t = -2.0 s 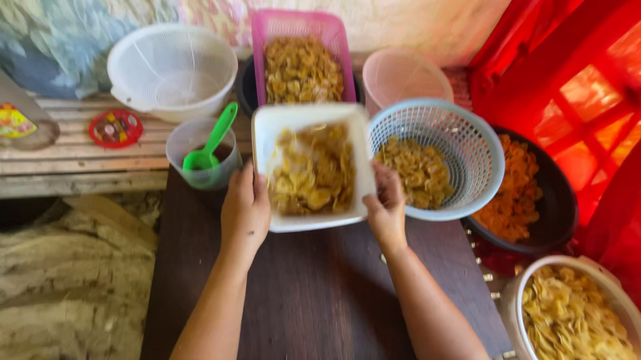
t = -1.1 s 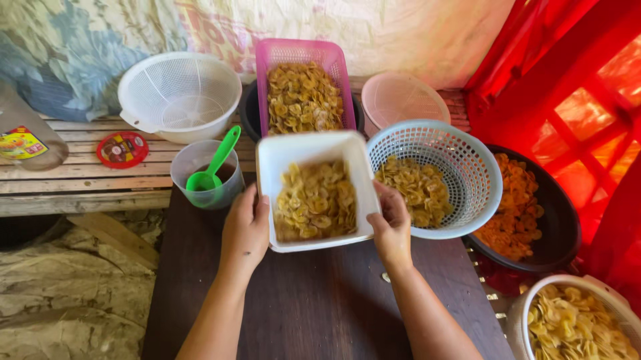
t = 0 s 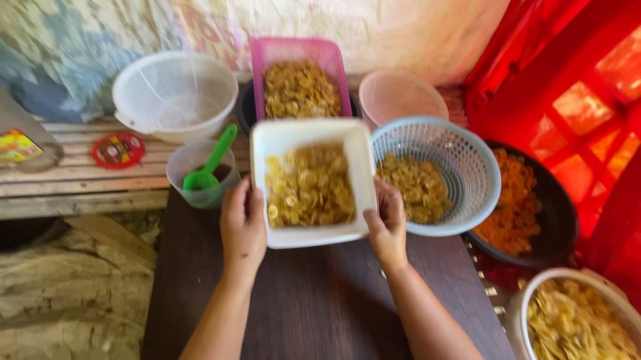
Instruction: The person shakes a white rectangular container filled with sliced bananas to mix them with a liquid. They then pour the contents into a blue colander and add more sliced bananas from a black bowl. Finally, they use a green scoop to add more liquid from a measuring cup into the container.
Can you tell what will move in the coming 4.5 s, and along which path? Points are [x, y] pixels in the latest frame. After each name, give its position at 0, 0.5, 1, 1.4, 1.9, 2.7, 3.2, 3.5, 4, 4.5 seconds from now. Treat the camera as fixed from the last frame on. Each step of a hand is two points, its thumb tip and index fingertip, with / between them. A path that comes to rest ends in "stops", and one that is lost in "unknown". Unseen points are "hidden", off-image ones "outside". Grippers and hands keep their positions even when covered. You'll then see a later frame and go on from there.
white rectangular plastic container: [312, 182] [313, 189] [310, 191] [315, 173] [310, 155] [481, 105] [480, 120] [481, 122] [485, 122] [489, 124]
left hand: [258, 192]/[252, 180] [263, 194]/[258, 185] [263, 194]/[259, 187] [259, 191]/[254, 180] [256, 161]/[252, 148] [363, 173]/[357, 182] [362, 171]/[360, 177] [362, 171]/[364, 180] [362, 171]/[362, 180] [360, 171]/[359, 177]
right hand: [368, 213]/[377, 181] [366, 214]/[371, 182] [365, 215]/[366, 181] [369, 210]/[380, 181] [361, 174]/[372, 141] [493, 149]/[474, 122] [498, 167]/[470, 147] [498, 172]/[472, 152] [507, 170]/[479, 150] [512, 174]/[484, 152]

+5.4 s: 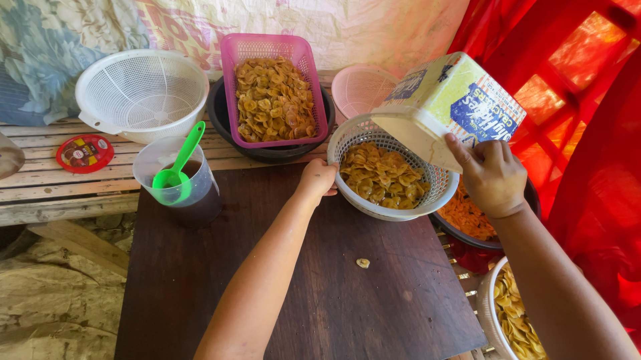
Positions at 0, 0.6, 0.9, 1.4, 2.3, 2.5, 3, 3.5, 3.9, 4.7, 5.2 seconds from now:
white rectangular plastic container: [449, 110] [364, 90] [283, 164] [272, 195] [261, 201] [260, 201] [239, 207] [259, 202] [275, 198] [269, 198] [275, 193]
left hand: [337, 163]/[337, 171] [303, 120]/[296, 105] [226, 176]/[222, 163] [227, 202]/[218, 184] [220, 212]/[206, 193] [218, 209]/[208, 189] [198, 214]/[194, 193] [217, 210]/[203, 190] [229, 206]/[218, 188] [223, 203]/[212, 186] [228, 200]/[216, 183]
right hand: [473, 159]/[448, 137] [414, 129]/[437, 76] [399, 126]/[397, 112] [425, 191]/[438, 180] [433, 205]/[449, 184] [426, 212]/[431, 187] [421, 219]/[427, 187] [423, 212]/[435, 186] [423, 214]/[434, 189] [426, 225]/[440, 193] [426, 214]/[438, 196]

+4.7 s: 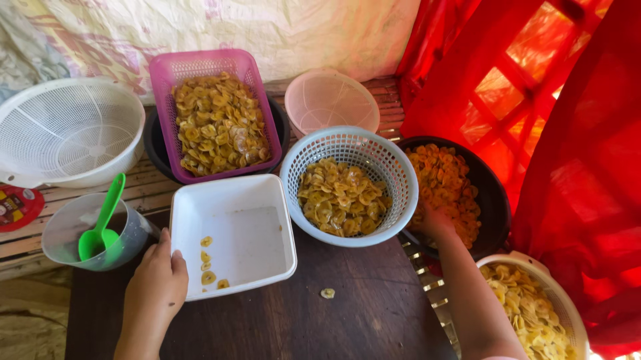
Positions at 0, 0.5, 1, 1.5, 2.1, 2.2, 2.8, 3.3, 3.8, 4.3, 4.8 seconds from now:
white rectangular plastic container: [232, 236] [238, 231] [239, 229] [242, 226] [242, 224] [238, 225] [239, 225] [236, 223] [240, 225] stops
handful of banana slices: hidden hidden [446, 196] [414, 137] [240, 236] stops
handful of banana slices: hidden hidden hidden hidden hidden hidden hidden hidden hidden [450, 203] [377, 152]
right hand: [409, 233]/[420, 197] [407, 220]/[419, 199] [444, 190]/[447, 181] [409, 144]/[412, 113] [226, 200]/[226, 197] [240, 176]/[236, 188] [431, 203]/[452, 197] [406, 222]/[422, 202] [408, 219]/[420, 200] [451, 188]/[451, 182] [387, 148]/[373, 115]

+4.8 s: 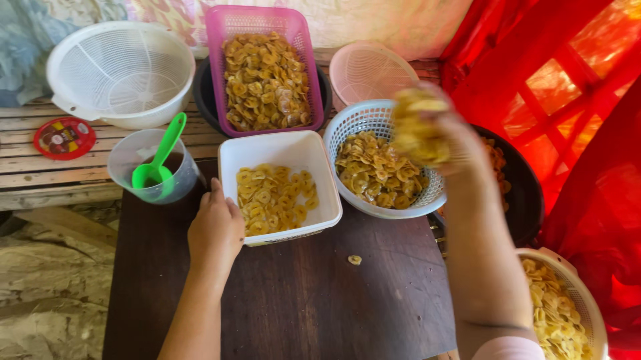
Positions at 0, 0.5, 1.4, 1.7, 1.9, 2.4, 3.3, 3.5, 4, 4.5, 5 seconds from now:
green plastic scoop: [157, 163] [157, 163] [184, 188] [188, 189] [180, 186] [203, 173] [314, 172] [284, 150] [161, 191] [179, 184] [214, 151]
clear plastic measuring cup: [155, 170] [155, 170] [175, 195] [179, 193] [175, 195] [179, 195] [175, 190] [175, 190] [171, 189] [178, 190] [177, 189]
left hand: [230, 200]/[214, 180] [115, 184]/[106, 179] [140, 188]/[132, 197] [132, 177]/[130, 188] [129, 174]/[128, 177] [134, 178]/[130, 183] [130, 174]/[137, 178] [134, 174]/[137, 180] [134, 171]/[137, 179] stops
right hand: [432, 122]/[420, 90] [249, 173]/[253, 162] [196, 166]/[188, 167] [195, 174]/[192, 171] [215, 160]/[211, 163] [251, 153]/[245, 156] [352, 182]/[346, 171] [334, 152]/[331, 144] [186, 193]/[179, 189] [221, 153]/[220, 155] [274, 132]/[268, 134]

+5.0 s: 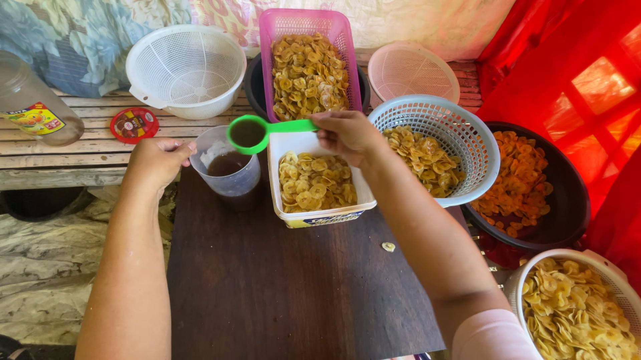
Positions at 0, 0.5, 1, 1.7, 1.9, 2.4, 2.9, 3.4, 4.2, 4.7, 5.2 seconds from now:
white rectangular plastic container: [320, 177] [320, 177] [320, 177] [320, 177] [320, 177] [320, 177] [320, 177] [314, 178] [318, 123] [315, 128] [318, 133]
green plastic scoop: [265, 130] [326, 155] [230, 153] [244, 146] [270, 130] [313, 144] [209, 149] stops
clear plastic measuring cup: [227, 167] [226, 165] [227, 169] [228, 169] [227, 166] [227, 169] [222, 161] [202, 155] stops
left hand: [193, 146]/[191, 153] [192, 145]/[189, 155] [194, 148]/[192, 159] [195, 146]/[191, 160] [193, 144]/[189, 157] [196, 145]/[193, 151] [187, 131]/[187, 135] [271, 168]/[261, 172] [269, 146]/[259, 126] stops
right hand: [318, 117]/[311, 119] [361, 174]/[355, 165] [249, 145]/[245, 140] [291, 124]/[286, 127] [327, 115]/[321, 118] [340, 154]/[336, 146] [265, 146]/[267, 117] [354, 186]/[367, 161] [370, 148]/[383, 111] [368, 153]/[379, 116] [373, 161]/[383, 122]

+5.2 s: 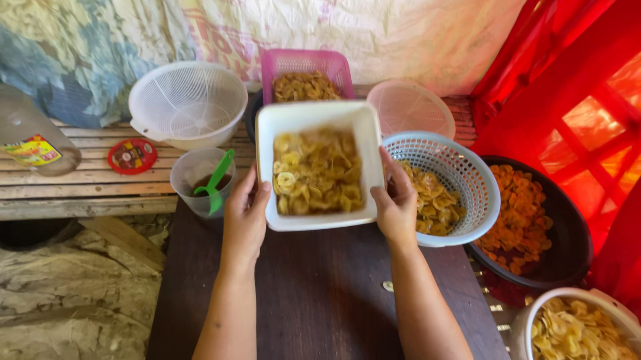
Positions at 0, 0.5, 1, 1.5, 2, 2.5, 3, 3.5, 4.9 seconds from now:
white rectangular plastic container: [319, 165] [315, 172] [319, 174] [317, 181] [315, 186] [316, 188] [317, 190] [321, 164] [318, 190]
left hand: [270, 183]/[264, 161] [270, 186]/[266, 165] [271, 187]/[265, 164] [268, 191]/[264, 170] [267, 192]/[264, 173] [271, 195]/[267, 173] [274, 195]/[273, 178] [275, 190]/[270, 168] [270, 196]/[269, 180]
right hand: [374, 194]/[383, 156] [369, 194]/[372, 158] [372, 197]/[374, 159] [369, 195]/[368, 159] [367, 196]/[367, 161] [367, 199]/[365, 164] [366, 198]/[364, 166] [375, 192]/[381, 156] [370, 199]/[367, 167]

